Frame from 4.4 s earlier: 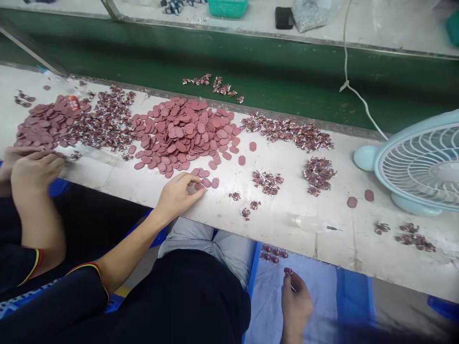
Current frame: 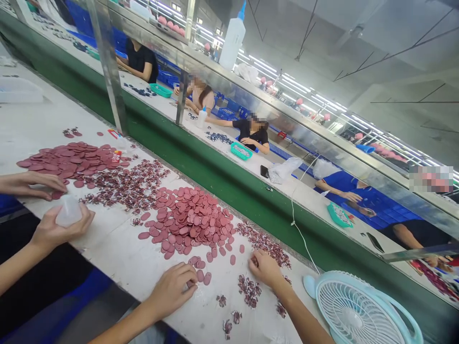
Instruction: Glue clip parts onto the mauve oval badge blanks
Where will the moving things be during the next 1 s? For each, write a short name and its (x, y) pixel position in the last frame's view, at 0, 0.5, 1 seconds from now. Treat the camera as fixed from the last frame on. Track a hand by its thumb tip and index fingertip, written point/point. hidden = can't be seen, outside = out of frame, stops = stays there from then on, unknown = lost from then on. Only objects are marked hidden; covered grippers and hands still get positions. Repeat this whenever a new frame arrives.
right hand: (247, 261)/(252, 262) (288, 286)/(283, 276) outside

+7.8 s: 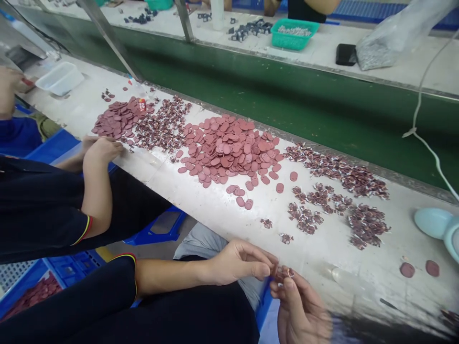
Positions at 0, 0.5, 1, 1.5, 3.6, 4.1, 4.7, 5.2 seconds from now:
clear glue bottle with needle tip: (348, 283) (348, 283) (348, 283) (348, 283) hidden (345, 302) (349, 279) (349, 279)
mauve oval badge blank: (277, 273) outside (309, 309) (308, 309) hidden hidden hidden hidden
mauve oval badge blank: hidden (246, 204) (250, 208) (250, 212) (271, 266) (271, 262) (250, 233) (261, 253)
small metal clip part: (285, 272) outside (311, 312) (310, 312) hidden hidden hidden hidden
small metal clip part: (286, 238) (286, 238) (286, 238) (286, 238) (286, 238) (286, 238) (286, 238) (287, 267)
left hand: (272, 272)/(272, 271) (250, 209)/(253, 206) (256, 213)/(249, 207) (248, 211)/(252, 204) (265, 265)/(277, 258) (266, 263)/(277, 256) (248, 234)/(254, 228) (257, 259)/(265, 246)
right hand: (283, 282)/(287, 273) outside (309, 306)/(310, 306) (309, 301)/(311, 305) unknown

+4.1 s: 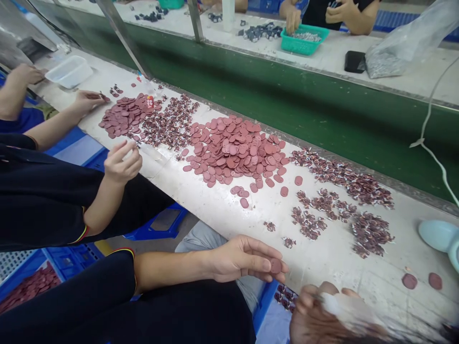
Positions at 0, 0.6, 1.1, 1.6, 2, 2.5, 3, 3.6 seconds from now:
clear glue bottle with needle tip: (346, 311) (351, 287) stops
mauve oval badge blank: (275, 266) (254, 236) (265, 256) (274, 269) (274, 266) (280, 272) (303, 302) (321, 325)
small metal clip part: (289, 243) (289, 243) (289, 272) (282, 271) (282, 268) (289, 275) (306, 303) (321, 328)
left hand: (271, 266)/(281, 259) (253, 236)/(258, 231) (262, 262)/(269, 250) (268, 279)/(273, 259) (273, 276)/(267, 270) (274, 275)/(270, 264) (245, 216)/(246, 215) (248, 217)/(252, 210)
right hand: (311, 292)/(305, 270) (291, 245)/(300, 247) (289, 277)/(297, 265) (272, 279)/(278, 268) (274, 280)/(280, 268) (287, 287)/(296, 281) unknown

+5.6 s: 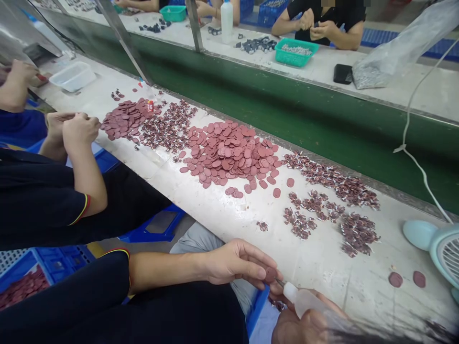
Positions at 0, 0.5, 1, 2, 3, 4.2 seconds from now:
mauve oval badge blank: (270, 274) (271, 275) (266, 269) (246, 239) (264, 264) hidden
small metal clip part: (263, 226) (263, 226) (263, 226) (270, 244) (272, 266) hidden
left hand: (266, 277)/(276, 268) (266, 276)/(276, 268) (262, 269)/(271, 262) (246, 241)/(253, 236) (262, 267)/(260, 265) (249, 209)/(254, 199)

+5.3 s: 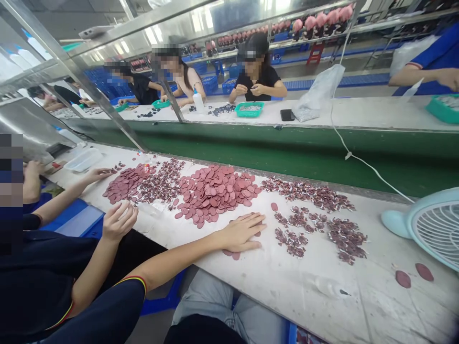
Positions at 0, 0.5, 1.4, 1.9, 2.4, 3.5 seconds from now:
left hand: (262, 249)/(268, 227) (269, 237)/(276, 215) (229, 264)/(234, 255) (227, 259)/(230, 254) (225, 255)/(231, 255) (228, 252)/(232, 250)

